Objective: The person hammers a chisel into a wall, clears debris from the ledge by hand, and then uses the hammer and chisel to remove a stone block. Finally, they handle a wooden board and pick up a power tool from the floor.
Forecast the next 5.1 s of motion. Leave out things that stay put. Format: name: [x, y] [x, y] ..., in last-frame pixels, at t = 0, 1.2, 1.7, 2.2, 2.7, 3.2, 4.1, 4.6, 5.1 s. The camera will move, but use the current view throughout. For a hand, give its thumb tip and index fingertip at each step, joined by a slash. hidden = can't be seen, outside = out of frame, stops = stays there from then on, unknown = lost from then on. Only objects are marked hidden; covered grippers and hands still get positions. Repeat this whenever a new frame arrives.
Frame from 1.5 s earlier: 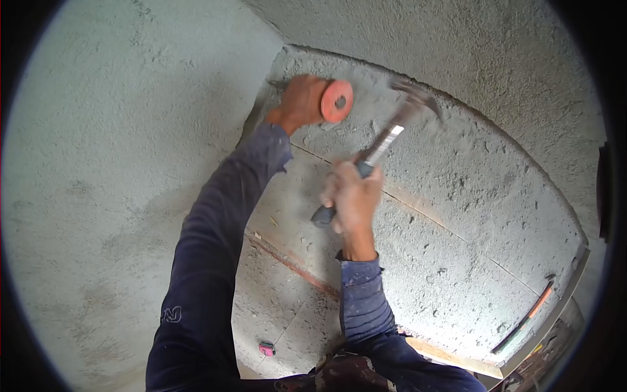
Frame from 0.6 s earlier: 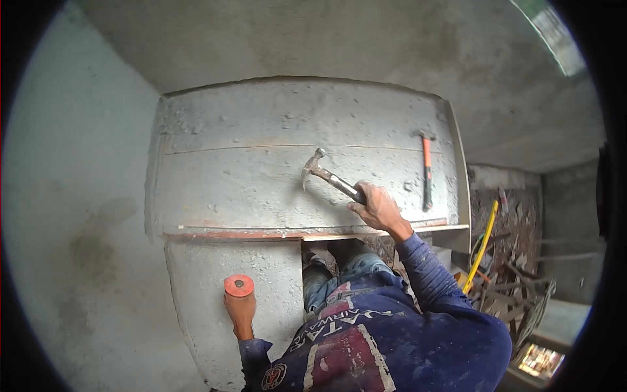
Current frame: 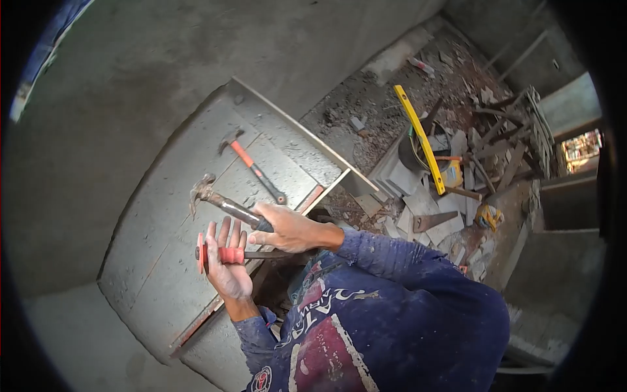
chisel with red hand guard: [228, 256] [441, 136] [429, 142] [449, 115] hidden hidden hidden hidden hidden
claw hammer with steel shaft and black grip: [231, 208] [446, 138] [435, 139] [452, 109] hidden hidden hidden hidden hidden
claw hammer with orange and black handle: [251, 165] [251, 165] [249, 153] [418, 113] [430, 139] hidden hidden hidden hidden
left hand: [207, 239]/[214, 223] [255, 190]/[238, 189] [244, 191]/[247, 196] [418, 157]/[409, 153] [371, 181]/[367, 179] [314, 188]/[309, 176] [193, 255]/[175, 247] [220, 255]/[195, 251] [169, 277]/[154, 271]
right hand: [251, 241]/[257, 220] [432, 154]/[440, 152] [432, 153]/[438, 150] [413, 124]/[406, 117] [430, 143]/[431, 145] [385, 117]/[384, 114] [198, 140]/[200, 122] [155, 221]/[150, 197] [141, 247]/[135, 224]

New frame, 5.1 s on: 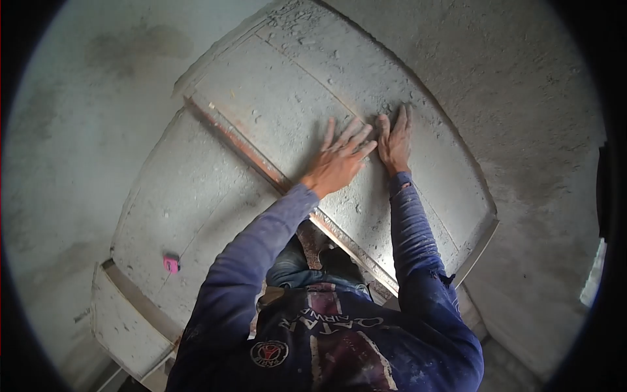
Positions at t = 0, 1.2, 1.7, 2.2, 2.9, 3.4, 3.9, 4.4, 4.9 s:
pink tape measure: [171, 263] [171, 263] [171, 263] [171, 263] [171, 263] [171, 263] [167, 260] [175, 264] [182, 305]
left hand: [360, 165]/[369, 143] [191, 108]/[176, 104] [207, 69]/[197, 62] [209, 68]/[199, 62] [217, 72]/[201, 60] [230, 81]/[223, 72] [179, 252]/[159, 251] [179, 266]/[166, 261] [184, 302]/[173, 299]
right hand: [391, 119]/[413, 111] [272, 7]/outside [224, 44]/[229, 38] [270, 8]/outside [368, 99]/[397, 86] [249, 47]/[257, 28] [190, 114]/[188, 99] [162, 194]/[146, 181] [139, 201]/[143, 171]

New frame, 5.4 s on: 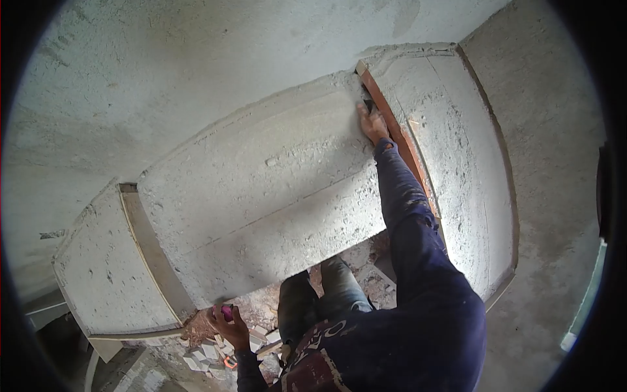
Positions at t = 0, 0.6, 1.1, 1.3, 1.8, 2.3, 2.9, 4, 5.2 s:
pink tape measure: [227, 313] [263, 333] [284, 370] [283, 367] [290, 368] [297, 371] [246, 373] [169, 376] [149, 367]
left hand: [235, 308]/[221, 303] [269, 328]/[256, 326] [292, 359]/[282, 362] [287, 361]/[278, 364] [290, 361]/[285, 364] [293, 363]/[293, 366] [243, 366]/[245, 369] [168, 370]/[170, 372] [148, 363]/[149, 363]
right hand: [353, 106]/[368, 97] [256, 195]/[261, 157] [316, 238]/[310, 211] [348, 171]/[352, 149] [222, 312]/[207, 313] [146, 303]/[133, 291] [102, 296]/[90, 282] [94, 324]/[92, 323] [69, 249]/[68, 233]

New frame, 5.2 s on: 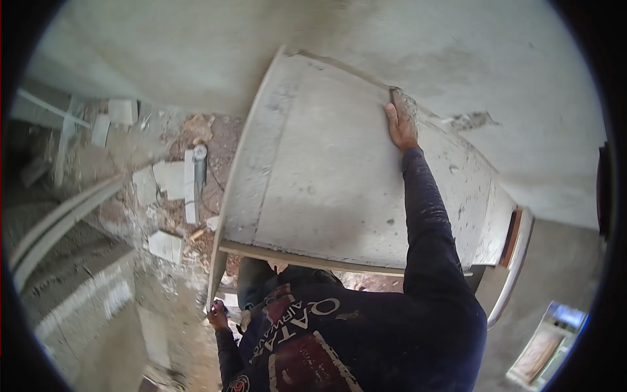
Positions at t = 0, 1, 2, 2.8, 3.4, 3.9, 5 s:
pink tape measure: [218, 308] [198, 327] [177, 288] [197, 308] [208, 315] [219, 321] hidden
teal angle grinder with cord: [200, 168] [200, 168] [201, 164] [152, 294] [207, 329] stops
left hand: [220, 301]/[217, 300] [192, 321]/[191, 317] [179, 283]/[179, 282] [198, 306]/[188, 298] [217, 323]/[212, 324] [218, 318]/[217, 320] [179, 274]/[179, 275]
right hand: [393, 107]/[401, 94] [146, 154]/[139, 146] [201, 167]/[205, 162] [158, 293]/[163, 292] [212, 324]/[205, 319] [215, 306]/[214, 304] [218, 112]/[223, 106]

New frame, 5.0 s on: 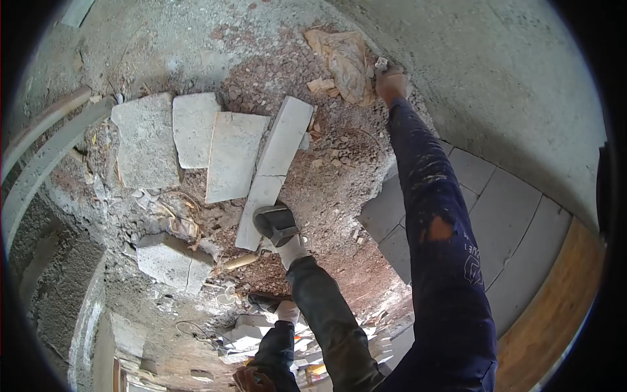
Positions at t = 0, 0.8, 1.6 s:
small white plug adapter: [381, 64] [267, 342] outside
left hand: [260, 375]/[259, 375] outside outside/[228, 391]
right hand: [378, 71]/[389, 65] [267, 338]/[260, 337] outside

